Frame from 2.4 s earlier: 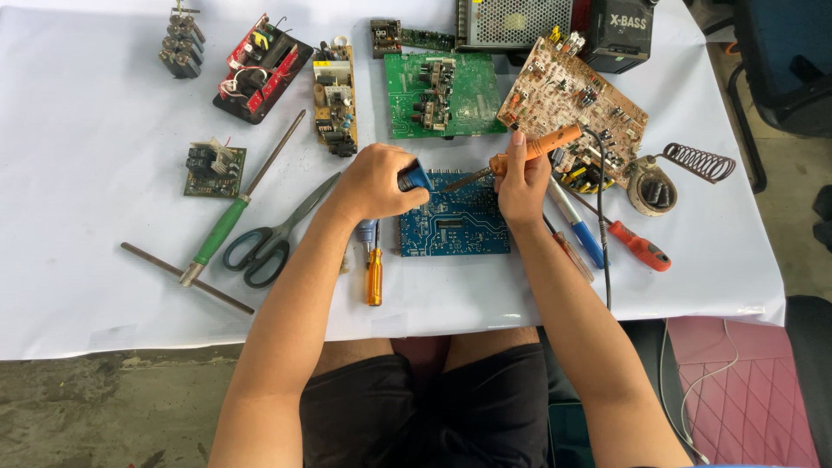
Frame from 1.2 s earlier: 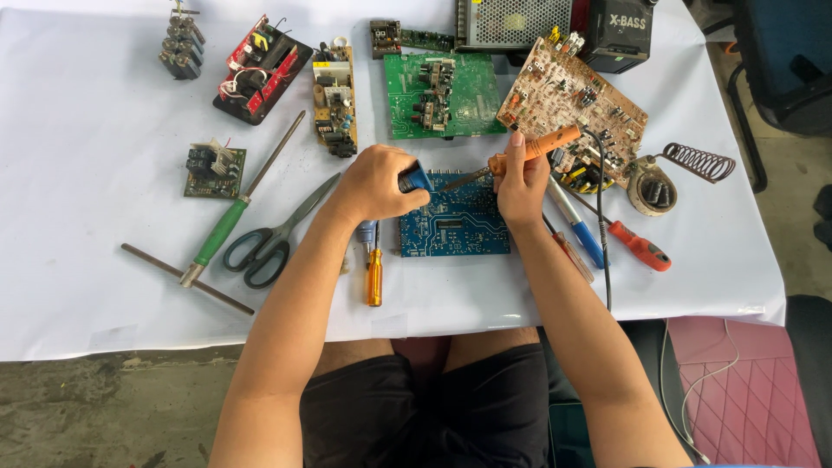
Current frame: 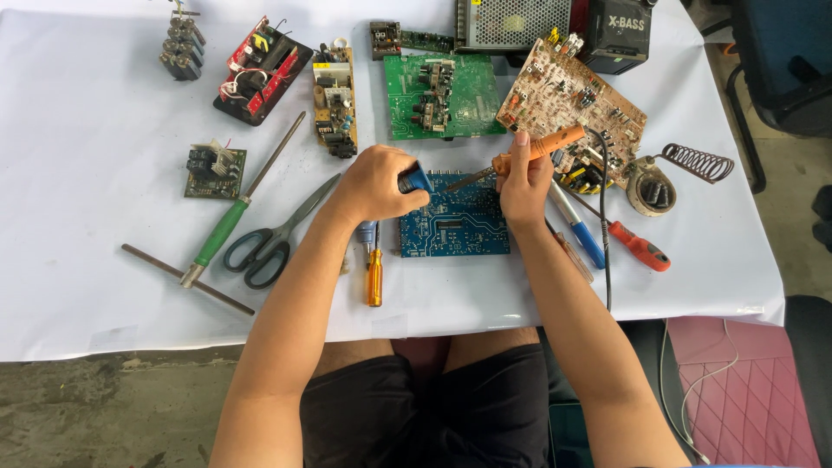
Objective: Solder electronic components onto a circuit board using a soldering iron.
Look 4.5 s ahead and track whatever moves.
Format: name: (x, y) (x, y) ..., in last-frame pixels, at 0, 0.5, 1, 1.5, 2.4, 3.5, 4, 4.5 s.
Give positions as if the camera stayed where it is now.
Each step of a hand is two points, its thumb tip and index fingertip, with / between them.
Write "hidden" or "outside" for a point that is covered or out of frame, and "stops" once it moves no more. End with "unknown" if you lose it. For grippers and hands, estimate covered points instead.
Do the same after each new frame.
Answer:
blue solder wire spool: (412, 179) (412, 180) (411, 180) (411, 179) (412, 180) (432, 192) stops
left hand: (428, 194)/(395, 195) (429, 196)/(394, 194) (431, 196)/(395, 195) (430, 195)/(394, 194) (429, 196)/(395, 195) (448, 208)/(418, 204) stops

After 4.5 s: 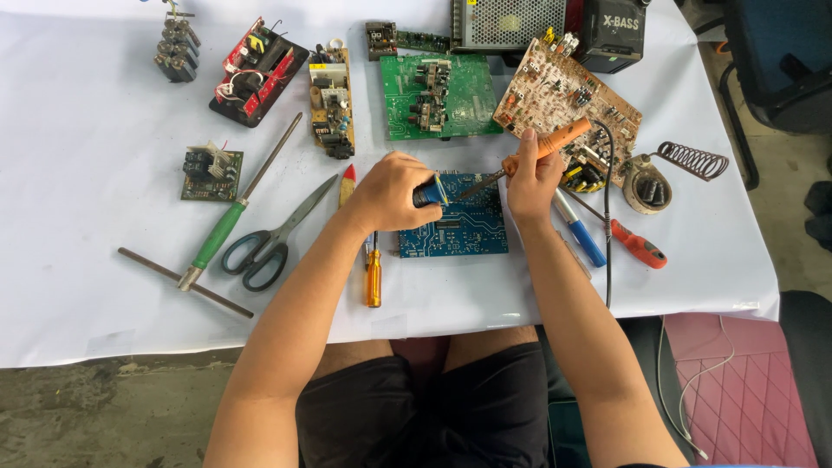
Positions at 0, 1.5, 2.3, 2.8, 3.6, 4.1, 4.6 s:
left hand: (444, 207)/(415, 205) (449, 208)/(430, 202) (449, 208)/(429, 201) (452, 208)/(429, 202) (449, 208)/(433, 198) (448, 209)/(434, 193) (449, 208)/(437, 190)

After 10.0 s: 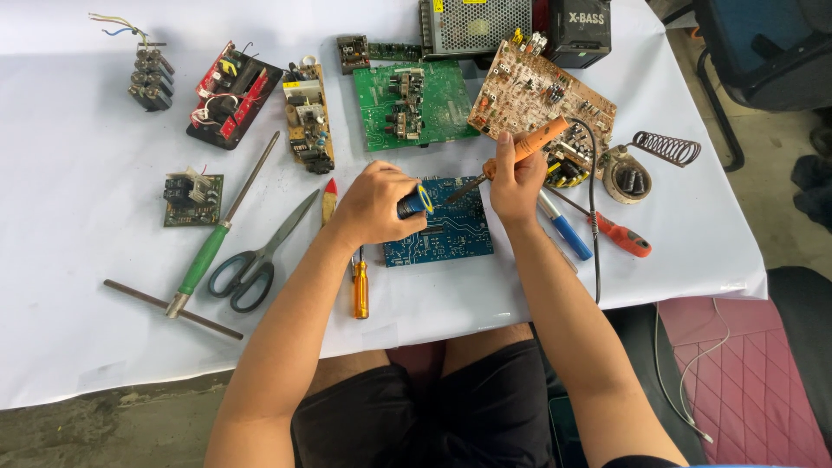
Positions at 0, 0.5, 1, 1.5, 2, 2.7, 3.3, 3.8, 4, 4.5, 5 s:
left hand: (431, 215)/(418, 198) (432, 215)/(419, 199) (431, 216)/(419, 199) (432, 216)/(418, 201) (432, 215)/(416, 200) (446, 225)/(423, 213) stops
right hand: (505, 137)/(493, 157) (505, 138)/(494, 158) (505, 137)/(493, 158) (504, 139)/(493, 159) (504, 137)/(493, 157) (512, 133)/(501, 156) stops

